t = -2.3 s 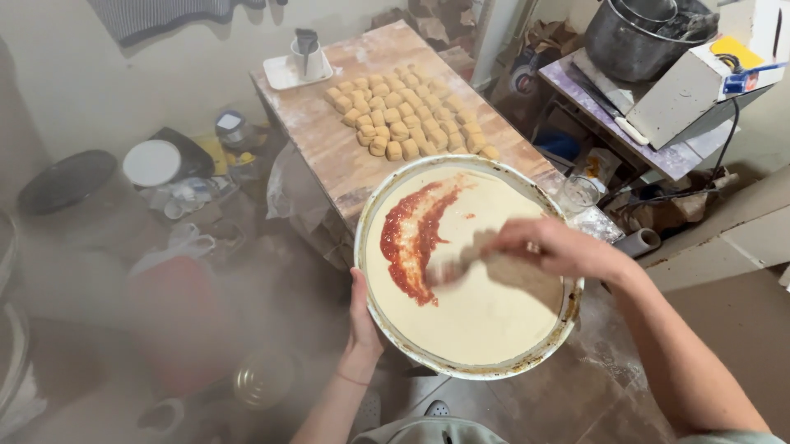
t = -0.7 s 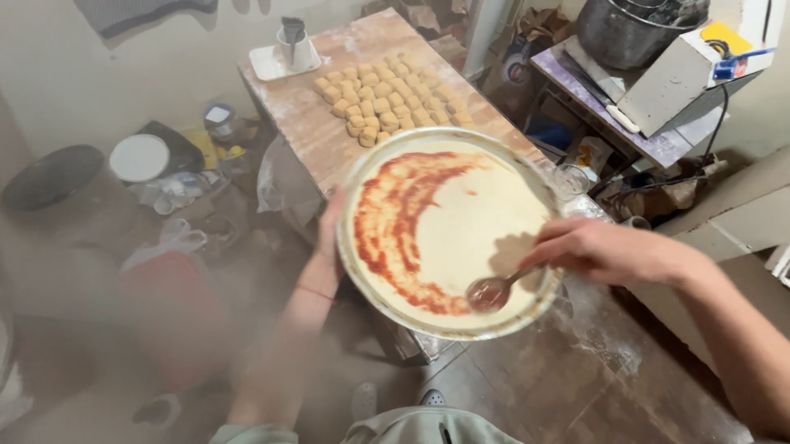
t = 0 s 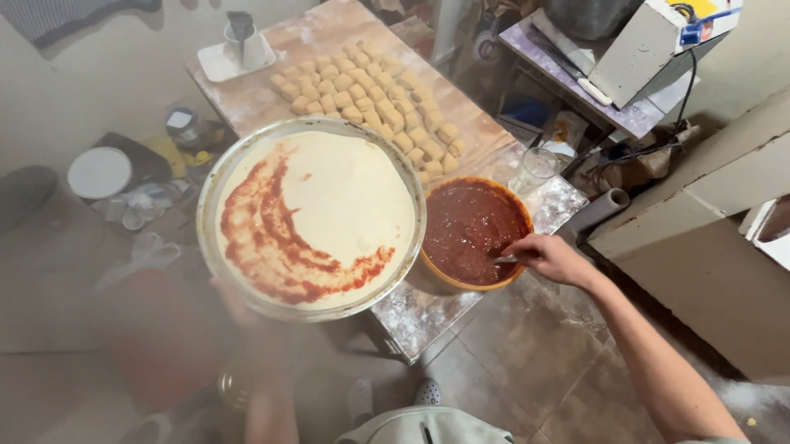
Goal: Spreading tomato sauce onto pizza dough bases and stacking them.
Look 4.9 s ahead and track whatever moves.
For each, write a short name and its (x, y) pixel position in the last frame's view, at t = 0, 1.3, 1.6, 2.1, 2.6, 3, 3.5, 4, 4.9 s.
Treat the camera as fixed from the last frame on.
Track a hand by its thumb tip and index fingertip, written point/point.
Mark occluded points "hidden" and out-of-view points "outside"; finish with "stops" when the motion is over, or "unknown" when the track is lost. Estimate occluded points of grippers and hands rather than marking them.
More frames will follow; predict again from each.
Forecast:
round metal pizza pan with dough: (311, 220) (396, 285) (422, 308) (378, 258) (383, 253) (366, 228) (373, 240) (379, 256) (386, 260)
metal spoon: (507, 259) (478, 188) (410, 183) (500, 236) (475, 202) (450, 278) (451, 246) (475, 243) (452, 269)
left hand: (280, 245)/(317, 222) (252, 271)/(317, 250) (280, 272)/(338, 266) (243, 272)/(298, 245) (252, 269)/(304, 242) (253, 276)/(285, 240) (258, 276)/(291, 241) (243, 270)/(300, 237) (241, 246)/(308, 227)
right hand: (519, 260)/(505, 252) (509, 193)/(484, 180) (443, 183)/(416, 170) (546, 240)/(515, 229) (516, 218)/(485, 194) (500, 286)/(456, 276) (487, 252)/(452, 248) (511, 229)/(479, 229) (481, 257)/(453, 261)

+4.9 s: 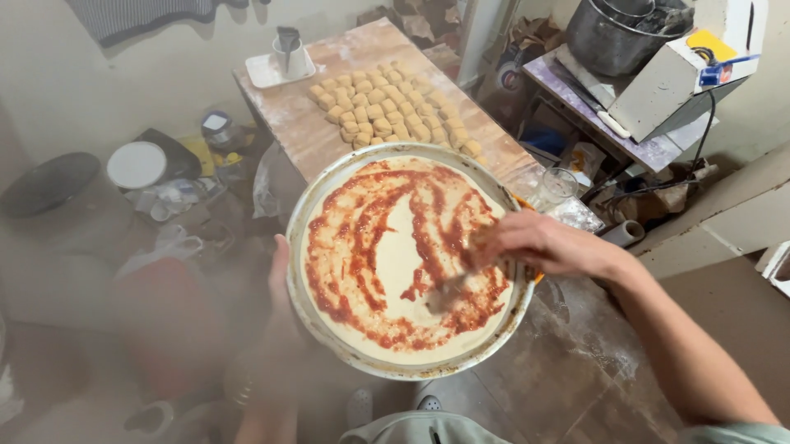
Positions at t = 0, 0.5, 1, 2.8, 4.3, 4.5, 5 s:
round stained pizza pan with dough: hidden hidden hidden outside outside outside (300, 217)
metal spoon: (472, 275) (451, 270) (438, 200) outside outside (139, 117) (473, 153)
right hand: (500, 267)/(474, 267) (484, 266)/(454, 249) (467, 234)/(448, 198) outside (76, 124)/(10, 108) (214, 119)/(166, 100) (496, 175)/(483, 151)

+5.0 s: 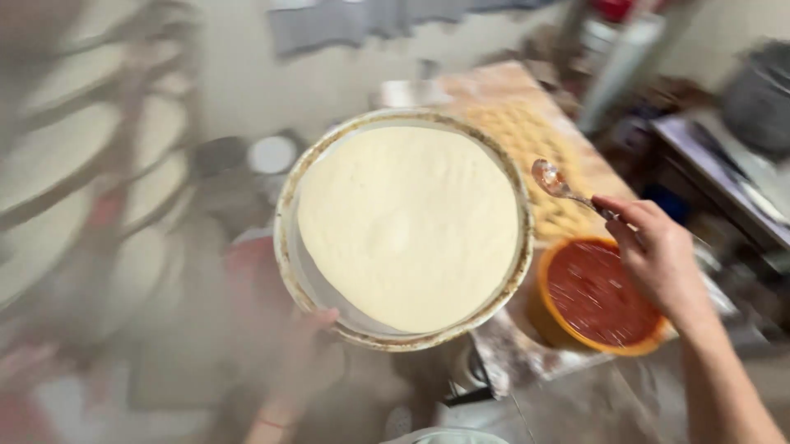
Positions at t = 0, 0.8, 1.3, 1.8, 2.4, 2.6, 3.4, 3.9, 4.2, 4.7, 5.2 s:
round stained pizza pan with dough: (404, 229) (544, 270) (543, 236) (515, 314) (496, 290) (498, 292) (502, 288) (492, 275) (494, 272) (499, 273) (482, 270)
metal spoon: (583, 201) hidden hidden hidden (668, 354) (668, 354) (668, 354) (668, 354) (668, 354) (668, 354) (633, 321)
left hand: (331, 316)/(329, 280) (478, 317)/(476, 284) (534, 326)/(535, 297) (430, 258)/(444, 258) (422, 279)/(435, 272) (424, 284)/(435, 274) (426, 284)/(439, 272) (423, 290)/(433, 272) (429, 295)/(436, 274) (430, 294)/(440, 275) (412, 291)/(420, 276)
right hand: (605, 225)/(594, 200) (686, 323)/(686, 308) (640, 286)/(649, 271) (614, 234)/(599, 219) (592, 281)/(598, 282) (591, 271)/(600, 277) (600, 259)/(612, 247) (580, 310)/(593, 308) (589, 292)/(595, 296) (597, 283)/(602, 276) (656, 304)/(666, 300)

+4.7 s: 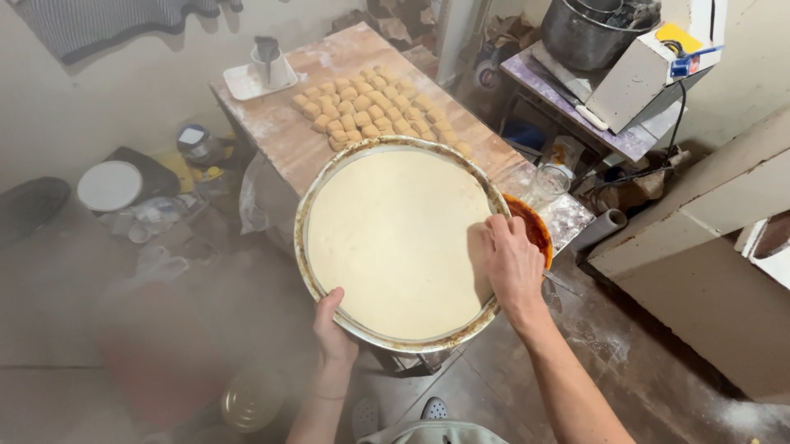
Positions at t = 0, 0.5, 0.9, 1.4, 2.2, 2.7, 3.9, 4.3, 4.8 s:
round stained pizza pan with dough: (404, 244) (388, 245) (399, 252) (329, 253) (393, 264) (444, 275) (466, 266) (454, 259) (455, 233)
metal spoon: (554, 279) (526, 255) (531, 255) (510, 217) (502, 225) (452, 212) (411, 231) (452, 190) (426, 189)
left hand: (336, 292)/(343, 267) (317, 294)/(325, 272) (305, 290)/(329, 265) (267, 318)/(297, 288) (313, 291)/(330, 268) (326, 291)/(365, 265) (333, 219)/(378, 212) (320, 184)/(368, 185) (327, 148)/(380, 164)
right hand: (488, 233)/(491, 224) (541, 235)/(547, 229) (538, 271)/(542, 259) (529, 243)/(517, 213) (533, 240)/(515, 218) (496, 211)/(462, 202) (457, 233)/(418, 225) (499, 209)/(468, 195) (484, 203)/(444, 189)

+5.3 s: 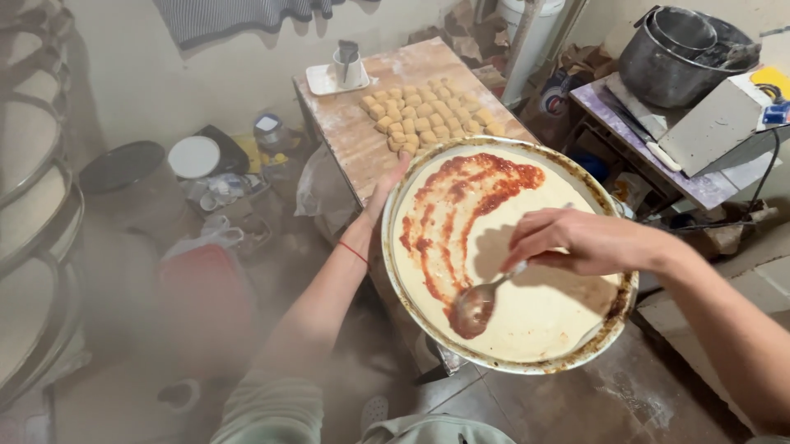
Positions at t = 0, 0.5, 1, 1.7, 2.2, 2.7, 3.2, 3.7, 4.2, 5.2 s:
round stained pizza pan with dough: (510, 254) (498, 265) (489, 263) (490, 273) (484, 272) (477, 264) (471, 254) (405, 249) (381, 243) (458, 294)
metal spoon: (501, 280) (510, 205) (543, 277) (508, 243) (519, 281) (500, 274) (529, 289) (583, 279) (564, 306) (556, 243)
left hand: (407, 153)/(449, 177) (399, 169)/(443, 190) (392, 168)/(431, 187) (396, 175)/(434, 194) (389, 178)/(427, 192) (384, 175)/(422, 189) (377, 177)/(412, 191) (302, 246)/(331, 228) (309, 269)/(335, 247) (339, 272)/(382, 257)
right hand: (531, 272)/(503, 270) (545, 216)/(521, 203) (589, 278)/(551, 272) (561, 251)/(525, 244) (551, 280)/(520, 276) (551, 279)/(505, 260) (560, 301)/(529, 292) (623, 288)/(593, 272) (584, 316)/(564, 305) (617, 244)/(593, 234)

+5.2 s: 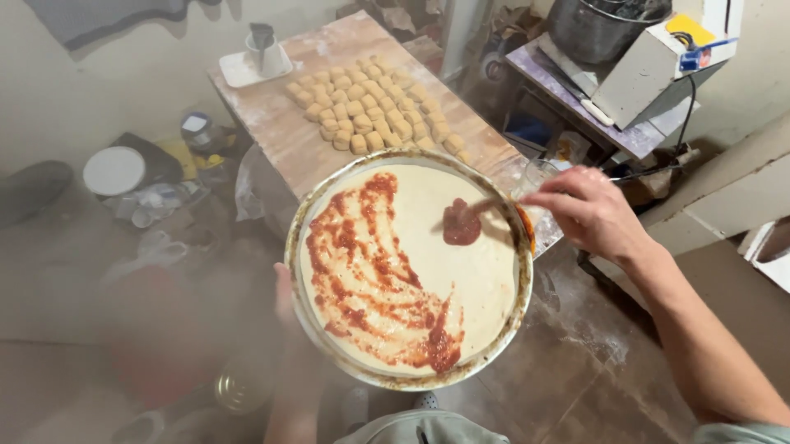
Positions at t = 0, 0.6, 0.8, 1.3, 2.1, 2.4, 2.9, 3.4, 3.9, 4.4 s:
round stained pizza pan with dough: (409, 269) (427, 292) (418, 282) (371, 237) (378, 243) (383, 248) (382, 249) (391, 255) (390, 253) (380, 250)
metal spoon: (496, 203) (412, 168) (449, 164) (477, 273) (446, 195) (461, 224) (425, 226) (417, 183) (452, 159) (462, 213)
left hand: (280, 266)/(326, 243) (289, 261)/(338, 250) (278, 260)/(325, 245) (248, 254)/(291, 225) (250, 249)/(295, 218) (252, 248)/(300, 223) (248, 247)/(299, 224) (259, 245)/(306, 226) (256, 244)/(302, 225) (250, 245)/(298, 222)
right hand: (553, 197)/(529, 190) (447, 165)/(417, 156) (481, 167)/(454, 160) (514, 273)/(487, 266) (486, 199)/(454, 190) (491, 213)/(467, 215) (464, 224)/(427, 218) (445, 202)/(420, 181) (480, 172)/(464, 155) (498, 220)/(472, 206)

